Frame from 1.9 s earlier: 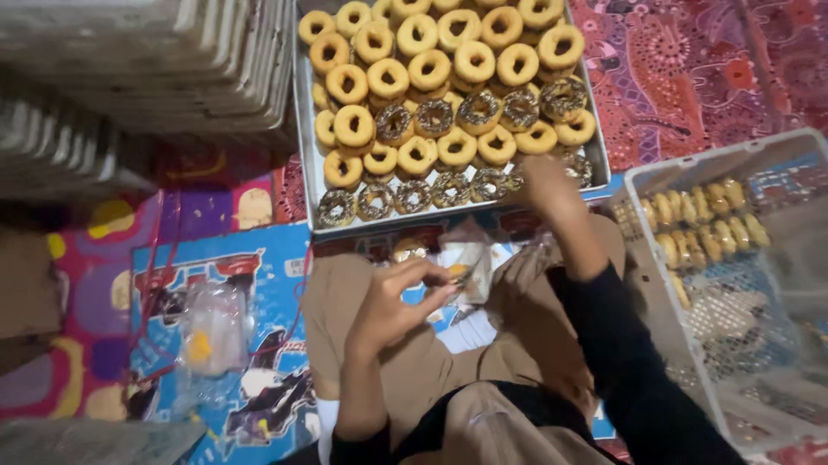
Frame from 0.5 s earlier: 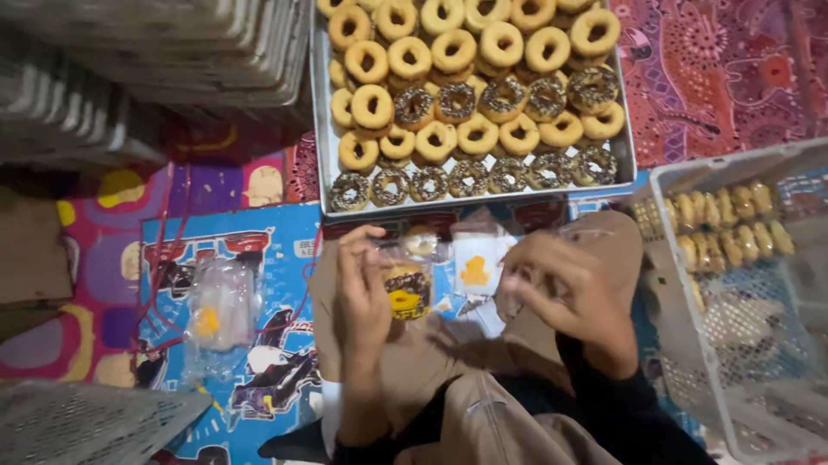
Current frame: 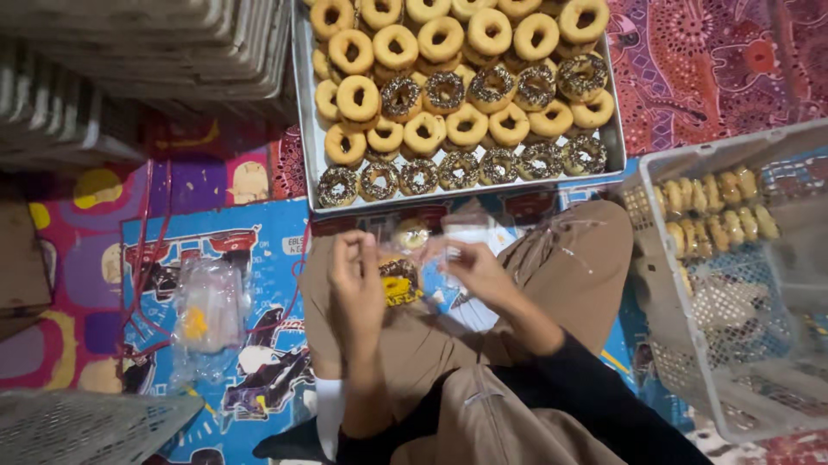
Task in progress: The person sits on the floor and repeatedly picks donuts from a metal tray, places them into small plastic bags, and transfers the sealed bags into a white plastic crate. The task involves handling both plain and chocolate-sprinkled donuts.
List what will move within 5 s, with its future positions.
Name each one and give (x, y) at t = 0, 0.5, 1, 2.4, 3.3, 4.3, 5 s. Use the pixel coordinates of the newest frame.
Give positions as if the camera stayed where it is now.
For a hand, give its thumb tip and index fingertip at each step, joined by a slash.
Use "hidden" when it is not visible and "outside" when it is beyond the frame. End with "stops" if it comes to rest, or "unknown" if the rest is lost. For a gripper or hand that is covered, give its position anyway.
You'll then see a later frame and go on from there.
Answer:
chocolate donut in clear bag: (397, 282) (367, 258) (403, 242) (766, 260) hidden hidden hidden
wrapped donut: (410, 236) hidden hidden (768, 261) hidden hidden hidden
chocolate-sprinkled donut: (358, 98) (358, 98) (358, 98) (358, 98) (358, 98) (358, 98) (429, 243)
clear bag with yellow logo: (469, 261) (469, 261) (469, 261) (469, 261) (486, 255) (392, 245) (370, 233)
left hand: (371, 238)/(372, 241) (339, 246)/(338, 243) (391, 259)/(380, 260) (482, 280)/(481, 256) (446, 274)/(448, 266) (376, 245)/(359, 219) (347, 227)/(354, 204)
right hand: (436, 260)/(431, 261) (393, 235)/(389, 236) (409, 243)/(423, 238) (738, 268)/(790, 254) (521, 258)/(516, 244) (431, 304)/(393, 260) (437, 270)/(443, 226)

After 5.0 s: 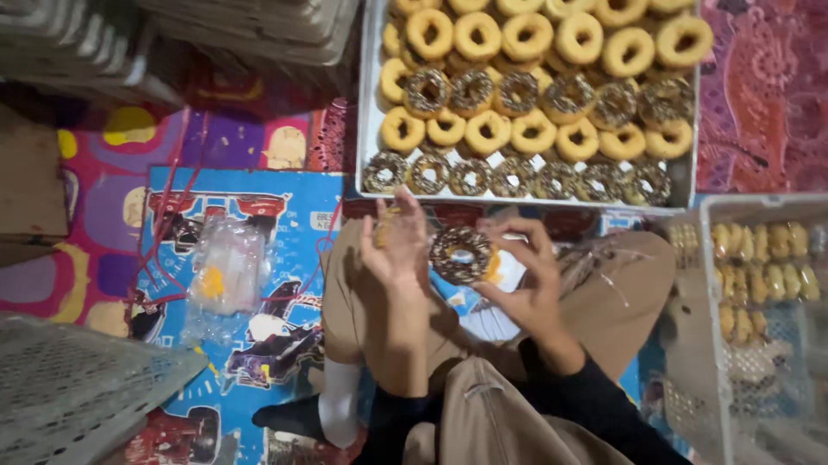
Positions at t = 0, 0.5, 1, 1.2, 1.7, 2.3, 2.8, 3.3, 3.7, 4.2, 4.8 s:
chocolate-sprinkled donut: (462, 254) (463, 241) (521, 279) (499, 290) (455, 311) (416, 295) (394, 294) (427, 271) (451, 254) stops
clear bag with yellow logo: (389, 227) (451, 237) (508, 274) (504, 283) (448, 298) (414, 288) (393, 294) (426, 271) (451, 254) stops
clear bag with yellow logo: hidden hidden hidden hidden (496, 269) (496, 269) (496, 269) (491, 272) (487, 274) (487, 281) (510, 218)
left hand: (369, 220)/(380, 196) (430, 235)/(419, 215) (513, 310)/(518, 300) (522, 298)/(518, 292) (425, 249)/(427, 230) (400, 254)/(398, 254) (375, 297)/(376, 302) (475, 249)/(457, 237) (436, 322)/(424, 299) (450, 340)/(425, 299) (530, 253)/(538, 236)
right hand: (466, 284)/(480, 239) (480, 257)/(485, 242) (556, 302)/(543, 291) (522, 319)/(527, 303) (515, 278)/(509, 259) (447, 260)/(438, 257) (426, 294)/(425, 299) (487, 247)/(489, 249) (494, 259)/(492, 262) (503, 286)/(500, 288) (514, 255)/(494, 223)

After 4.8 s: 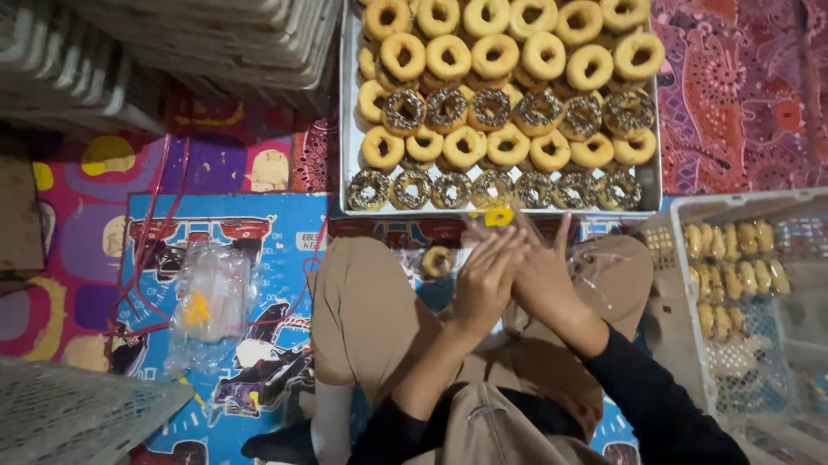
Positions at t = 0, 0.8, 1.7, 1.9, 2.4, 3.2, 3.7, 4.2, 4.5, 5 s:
chocolate-sprinkled donut: (404, 110) (392, 119) (423, 241) (480, 262) (525, 282) (431, 294) (419, 280) (441, 260) stops
clear bag with yellow logo: (498, 220) (319, 216) (425, 244) (483, 268) (533, 290) (432, 289) (419, 280) (441, 260) stops
clear bag with yellow logo: hidden hidden (513, 317) (513, 317) (513, 317) hidden hidden (478, 261) (562, 257) (341, 234)
left hand: (518, 254)/(525, 238) (291, 223)/(304, 209) (440, 249)/(447, 202) (454, 259)/(459, 232) (514, 309)/(509, 304) (406, 242)/(403, 245) (404, 286)/(400, 285) (480, 260)/(466, 242) (545, 313)/(531, 268) (307, 233)/(317, 222)
right hand: (502, 258)/(482, 227) (408, 148)/(398, 89) (477, 288)/(482, 264) (500, 281)/(505, 267) (540, 310)/(531, 297) (453, 272)/(448, 245) (460, 272)/(461, 273) (484, 275)/(485, 277) (528, 307)/(529, 287) (430, 132)/(462, 91)

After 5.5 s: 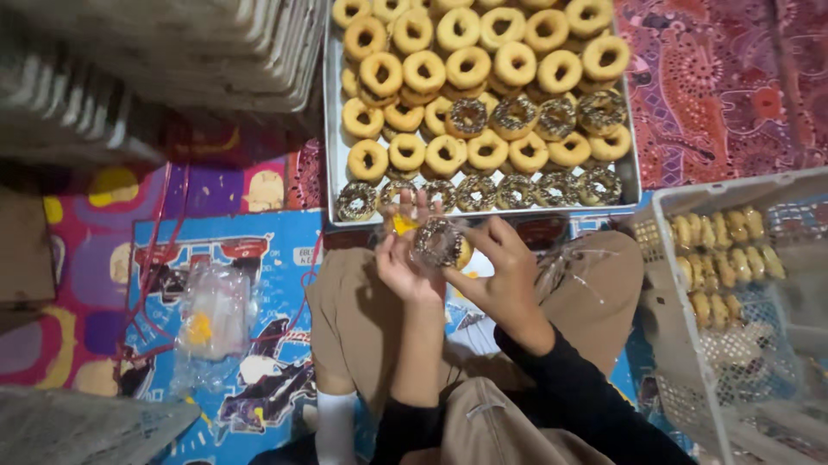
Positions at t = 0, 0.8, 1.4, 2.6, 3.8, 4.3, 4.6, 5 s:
chocolate-sprinkled donut: (438, 264) (438, 264) (438, 264) hidden (807, 288) hidden hidden hidden
chocolate-sprinkled donut: (440, 244) (461, 276) (513, 287) (437, 266) (817, 288) hidden hidden hidden
clear bag with yellow logo: (438, 264) (438, 264) (438, 264) hidden (807, 288) hidden hidden hidden
clear bag with yellow logo: (406, 226) (458, 268) (502, 288) (436, 267) (810, 290) hidden hidden hidden
clear bag with yellow logo: hidden (475, 285) (475, 285) (475, 285) (475, 285) (475, 285) (511, 278) (494, 274)
left hand: (388, 235)/(389, 205) (424, 253)/(407, 222) (500, 305)/(500, 290) (432, 264)/(408, 248) (549, 323)/(519, 259) (505, 292)/(498, 265) (592, 332)/(578, 334) outside
right hand: (454, 270)/(467, 232) (479, 291)/(468, 280) (514, 318)/(513, 309) (444, 274)/(446, 280) (780, 293)/(825, 285) (797, 245)/(800, 241) (530, 246)/(538, 254) (512, 200)/(507, 193)

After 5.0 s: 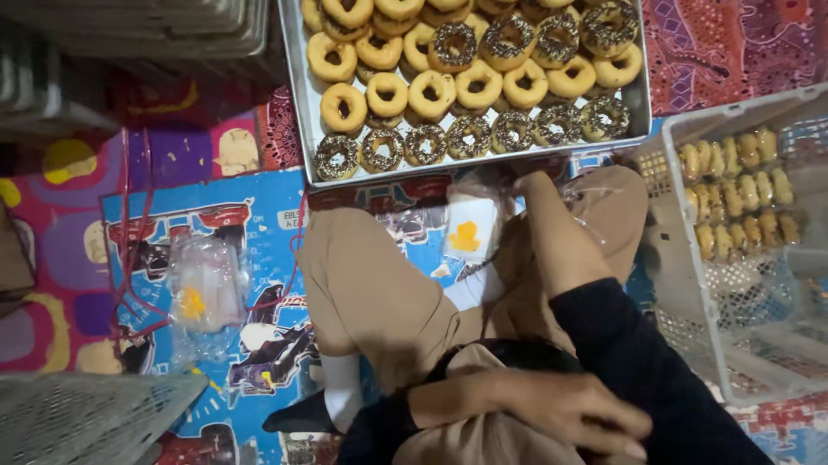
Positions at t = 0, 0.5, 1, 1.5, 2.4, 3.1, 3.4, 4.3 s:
chocolate-sprinkled donut: (454, 45) (454, 45) (454, 45) (406, 86) (440, 233) (469, 282) (387, 307) (394, 222)
clear bag with yellow logo: (466, 234) (461, 219) (429, 245) (377, 255) (437, 238) (471, 286) (389, 300) (394, 222)
left hand: (614, 444)/(613, 440) (447, 242)/(444, 235) (411, 256)/(412, 227) (346, 248)/(355, 235) (418, 238)/(383, 215) (468, 294)/(462, 291) (372, 279)/(374, 277) (386, 224)/(374, 228)
right hand: (477, 153)/(473, 145) (455, 225)/(456, 224) (444, 308)/(430, 275) (405, 120)/(421, 65) (454, 254)/(446, 236) (476, 306)/(474, 292) (510, 245)/(506, 219) (439, 236)/(441, 227)

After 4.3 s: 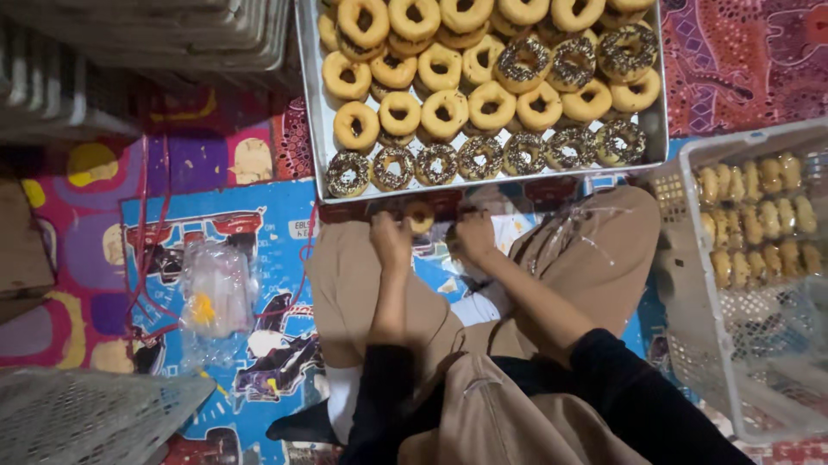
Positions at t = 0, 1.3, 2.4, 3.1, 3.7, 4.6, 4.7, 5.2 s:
chocolate-sprinkled donut: (524, 62) (524, 62) (524, 62) (528, 62) (470, 227) (410, 207) (434, 207) (509, 299)
clear bag with yellow logo: hidden (501, 258) (530, 189) (365, 184) (419, 186) (386, 227) (420, 229) (525, 331)
left hand: (410, 218)/(398, 221) (516, 251)/(492, 232) (571, 253)/(578, 215) (333, 185)/(346, 173) (384, 190)/(404, 161) (391, 218)/(414, 168) (409, 217)/(438, 173) (490, 277)/(487, 268)
right hand: (460, 236)/(463, 228) (523, 241)/(535, 214) (516, 227)/(512, 189) (518, 81)/(560, 41) (483, 263)/(499, 221) (455, 266)/(454, 222) (474, 245)/(479, 222) (545, 265)/(524, 247)

